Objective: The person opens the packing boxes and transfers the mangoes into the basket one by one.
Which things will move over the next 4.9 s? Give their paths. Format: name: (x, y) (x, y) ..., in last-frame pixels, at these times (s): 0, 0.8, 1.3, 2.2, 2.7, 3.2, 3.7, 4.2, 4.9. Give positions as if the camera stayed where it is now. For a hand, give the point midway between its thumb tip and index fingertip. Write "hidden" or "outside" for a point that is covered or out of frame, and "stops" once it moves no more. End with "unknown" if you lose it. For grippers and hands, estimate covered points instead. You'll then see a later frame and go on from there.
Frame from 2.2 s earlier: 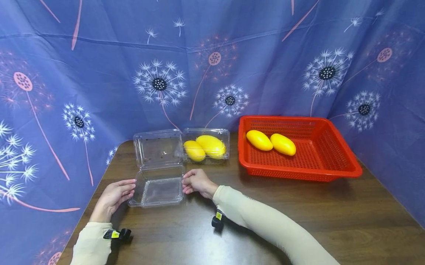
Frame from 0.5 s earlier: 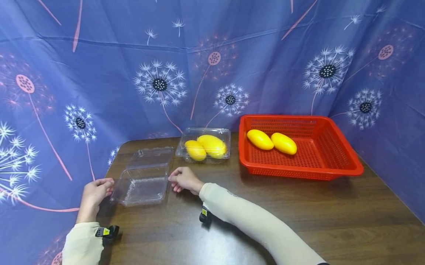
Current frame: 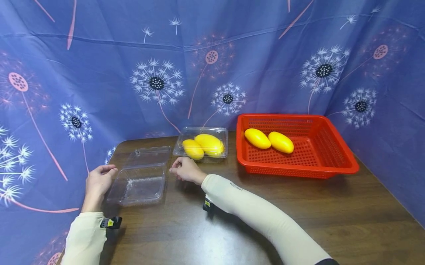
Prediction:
clear plastic clamshell box with mangoes: (202, 144) (202, 144) (202, 144) (201, 144) (201, 144) (200, 146) (197, 152) (195, 158) (196, 170)
large yellow mango: (210, 144) (210, 144) (210, 144) (208, 146) (208, 145) (207, 148) (204, 153) (203, 159) (203, 171)
left hand: (116, 170) (138, 150) (158, 143) (180, 142) (184, 146) (183, 153) (180, 158) (176, 166) (175, 179)
right hand: (174, 171) (192, 144) (209, 135) (221, 136) (222, 137) (220, 142) (218, 148) (216, 153) (219, 165)

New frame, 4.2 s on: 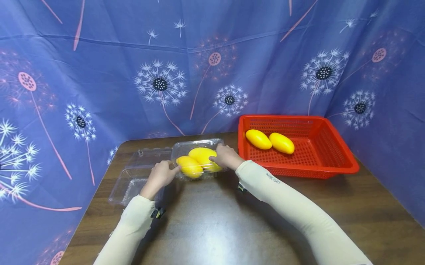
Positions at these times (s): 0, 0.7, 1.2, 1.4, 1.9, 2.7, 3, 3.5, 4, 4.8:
clear plastic clamshell box with mangoes: (198, 158) (199, 169) (202, 172) (202, 173) (202, 172) (205, 169) stops
large yellow mango: (205, 159) (206, 170) (210, 173) (210, 173) (210, 173) (212, 169) stops
left hand: (179, 166) (177, 179) (179, 184) (179, 184) (178, 190) (179, 185) (180, 187) (188, 191) (202, 189) (225, 186)
right hand: (218, 153) (221, 165) (227, 171) (228, 172) (231, 179) (236, 184) stops

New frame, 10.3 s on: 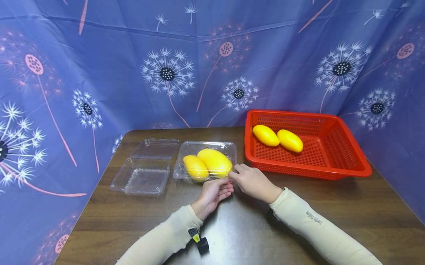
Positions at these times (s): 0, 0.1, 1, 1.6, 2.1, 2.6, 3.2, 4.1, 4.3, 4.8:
left hand: (235, 181) (235, 181) (235, 183) (234, 181) (228, 181) (219, 178) (201, 174) (201, 174) stops
right hand: (237, 179) (238, 179) (239, 165) (236, 173) (236, 173) (237, 174) (240, 175) (237, 168) (229, 166) (214, 168)

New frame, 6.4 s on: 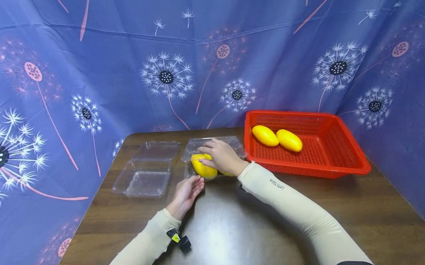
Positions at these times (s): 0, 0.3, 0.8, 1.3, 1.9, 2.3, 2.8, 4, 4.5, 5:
left hand: (203, 178) (203, 178) (203, 179) (199, 178) (193, 175) (192, 172) stops
right hand: (202, 156) (206, 157) (214, 156) (217, 155) (216, 157) (216, 159) (220, 133) (241, 131) (238, 149) (238, 158)

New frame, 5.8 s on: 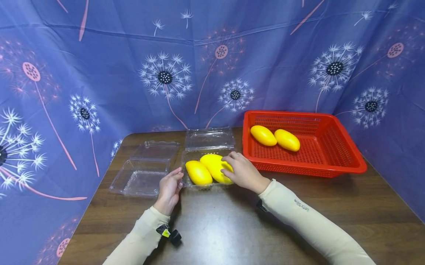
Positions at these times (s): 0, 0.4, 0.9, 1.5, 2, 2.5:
right hand: (225, 167) (221, 169) (220, 170) (218, 169) stops

